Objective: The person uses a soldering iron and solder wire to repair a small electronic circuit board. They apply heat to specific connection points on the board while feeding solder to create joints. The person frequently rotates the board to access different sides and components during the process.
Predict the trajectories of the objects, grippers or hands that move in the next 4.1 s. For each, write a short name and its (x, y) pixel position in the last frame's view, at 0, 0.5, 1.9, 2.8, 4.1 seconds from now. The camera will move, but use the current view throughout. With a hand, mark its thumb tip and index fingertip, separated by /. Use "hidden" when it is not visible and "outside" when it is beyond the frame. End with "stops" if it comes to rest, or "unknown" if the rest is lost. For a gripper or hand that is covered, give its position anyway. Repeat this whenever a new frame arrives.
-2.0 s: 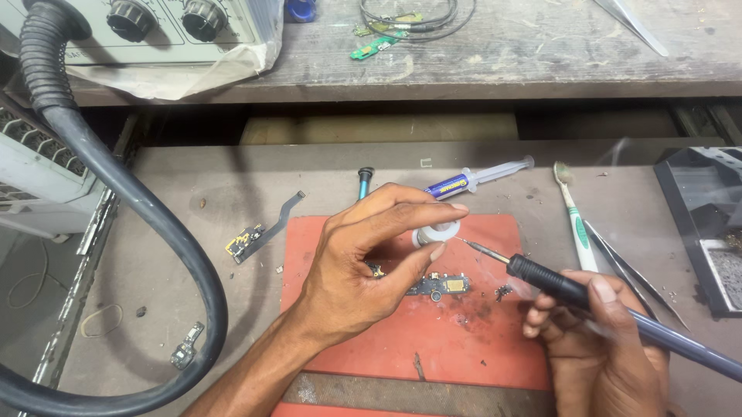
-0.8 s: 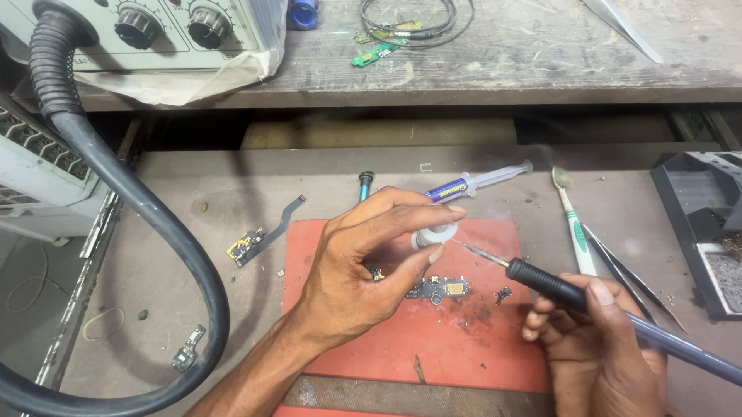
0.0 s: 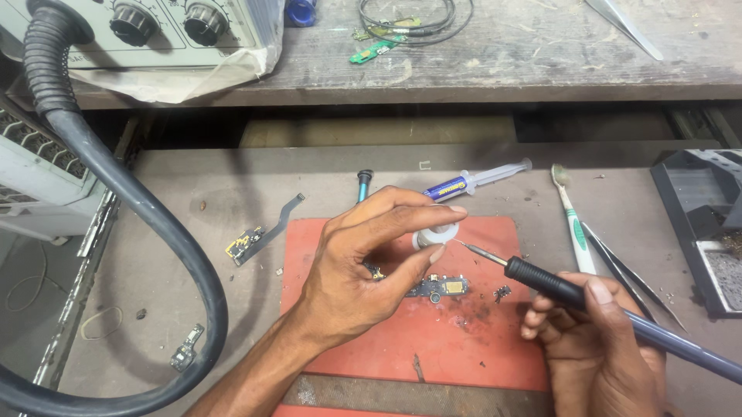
soldering iron with black grip and blue handle: (566, 292) (567, 294) (563, 295) (567, 293) (541, 308)
white solder wire spool: (435, 234) (397, 203) (372, 182) stops
left hand: (431, 253)/(456, 211) (404, 224)/(412, 179) (373, 205)/(375, 153) (361, 223)/(324, 129) (410, 304)/(409, 279)
right hand: (603, 289)/(561, 285) (604, 291)/(562, 285) (601, 292)/(560, 287) (606, 291)/(566, 284) (554, 302)/(544, 294)

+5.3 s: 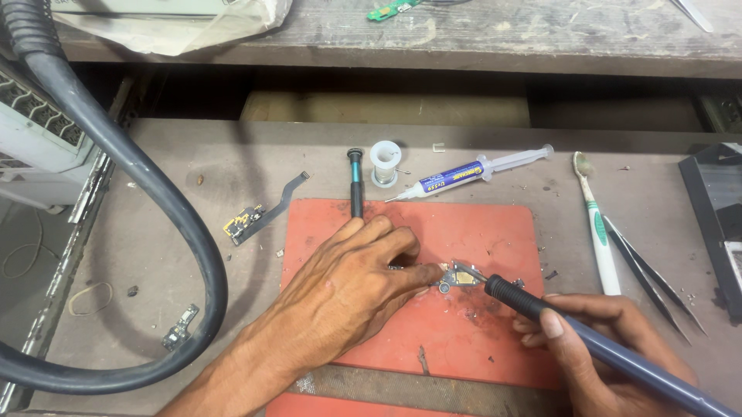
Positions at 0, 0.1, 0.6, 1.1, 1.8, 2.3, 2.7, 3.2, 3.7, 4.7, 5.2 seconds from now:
soldering iron with black grip and blue handle: (543, 314) (543, 314) (552, 309) (553, 307) (548, 312) (543, 307) (530, 323) (499, 345) (501, 344) (499, 345) (495, 347)
right hand: (551, 313)/(554, 309) (552, 313)/(554, 308) (566, 311)/(563, 300) (559, 307)/(555, 297) (553, 315)/(553, 303) (548, 311)/(552, 299) (532, 329)/(549, 311) (494, 364)/(522, 341) (497, 366)/(524, 341) (495, 355)/(522, 342) (492, 356)/(513, 344)

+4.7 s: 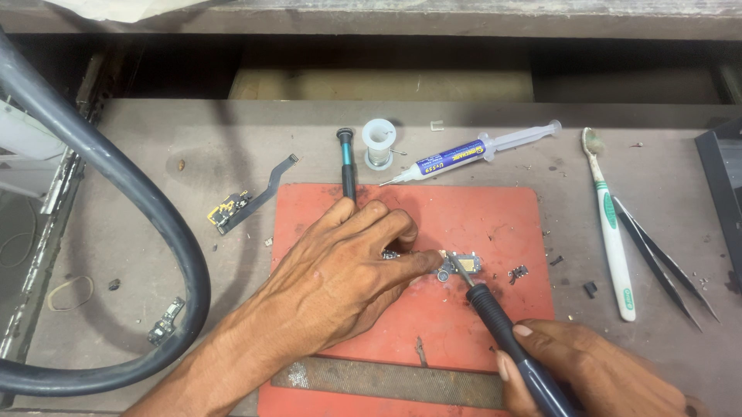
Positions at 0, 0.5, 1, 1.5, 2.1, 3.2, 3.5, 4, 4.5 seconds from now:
soldering iron with black grip and blue handle: (507, 334) (502, 336) (505, 336) (506, 336) (524, 326) (539, 319) (540, 315) (548, 317) (551, 313)
small circuit board with gold pad: (451, 265) (451, 265) (451, 265) (451, 265) (449, 263) (449, 268) (449, 271) (461, 269) (468, 285)
left hand: (411, 278)/(437, 259) (407, 282)/(436, 259) (407, 281)/(436, 260) (403, 274)/(438, 258) (409, 287)/(426, 251) (418, 285)/(433, 255) (431, 284)/(434, 263) (437, 286)/(436, 279) (433, 320)/(426, 315)
right hand: (502, 344)/(531, 331) (499, 345)/(522, 334) (504, 347)/(527, 333) (504, 350)/(524, 330) (524, 348)/(558, 325) (552, 327)/(579, 310) (552, 323)/(578, 307) (562, 324)/(591, 312) (565, 322)/(599, 308)

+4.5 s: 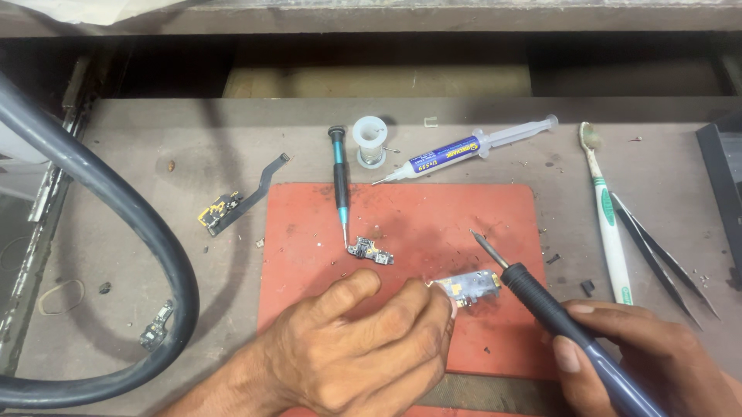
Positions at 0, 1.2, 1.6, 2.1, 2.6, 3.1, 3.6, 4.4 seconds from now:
soldering iron with black grip and blue handle: (548, 313) (589, 332) (575, 334) (571, 334) (576, 335) (566, 339) (559, 340) (549, 338)
small circuit board with gold pad: (463, 287) (458, 244) (453, 249) (455, 259) (456, 264) (455, 263) stops
left hand: (427, 323)/(420, 319) (428, 252)/(441, 239) (427, 247)/(445, 236) (426, 253)/(450, 241) (429, 260)/(450, 247) (430, 265)/(447, 253) (427, 264)/(444, 253) (428, 266)/(423, 253)
right hand: (563, 323)/(597, 308) (606, 367)/(637, 331) (596, 368)/(620, 341) (590, 363)/(604, 334) (612, 334)/(587, 335) (599, 373)/(616, 349) (609, 367)/(604, 334) (573, 366)/(592, 326)

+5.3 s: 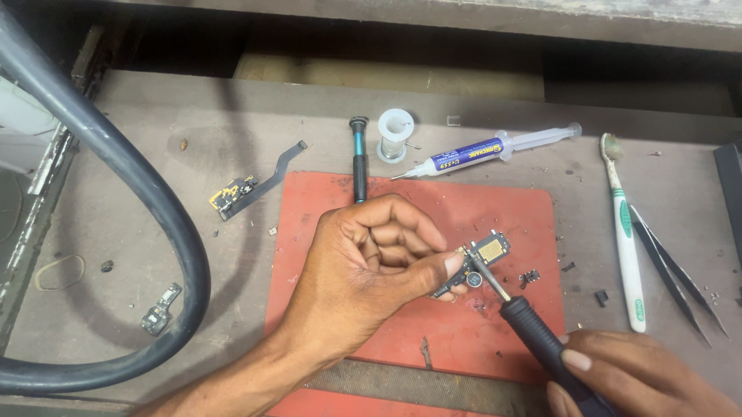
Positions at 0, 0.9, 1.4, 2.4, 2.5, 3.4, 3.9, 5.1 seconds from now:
soldering iron with black grip and blue handle: (546, 347) (544, 348) (541, 347) (569, 335) (573, 332) (549, 341) (548, 342) (570, 336)
left hand: (450, 265)/(442, 250) (449, 265)/(436, 252) (447, 264)/(435, 253) (448, 266)/(430, 254) stops
right hand: (556, 372)/(572, 347) (545, 373)/(567, 350) (541, 382)/(560, 350) (596, 365)/(598, 335) (599, 361)/(595, 339) (556, 369)/(581, 338) (556, 372)/(587, 343) (597, 364)/(607, 334)

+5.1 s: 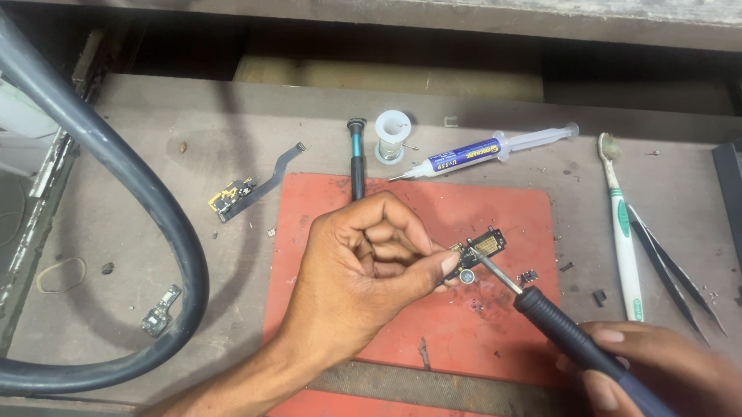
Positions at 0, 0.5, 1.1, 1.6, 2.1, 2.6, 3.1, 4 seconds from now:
soldering iron with black grip and blue handle: (568, 336) (578, 325) (567, 333) (563, 332) (555, 333) (552, 336) (561, 335) (555, 338)
left hand: (447, 262)/(426, 254) (448, 267)/(427, 259) (449, 267)/(430, 263) (449, 267)/(428, 259) (446, 262)/(426, 255) (446, 262)/(422, 256) (446, 260)/(454, 222) (446, 262)/(452, 247)
right hand: (595, 364)/(604, 334) (625, 348)/(617, 322) (589, 355)/(610, 328) (577, 351)/(600, 325) (564, 364)/(591, 335) (552, 354)/(587, 338) (562, 362)/(599, 335) (556, 361)/(588, 338)

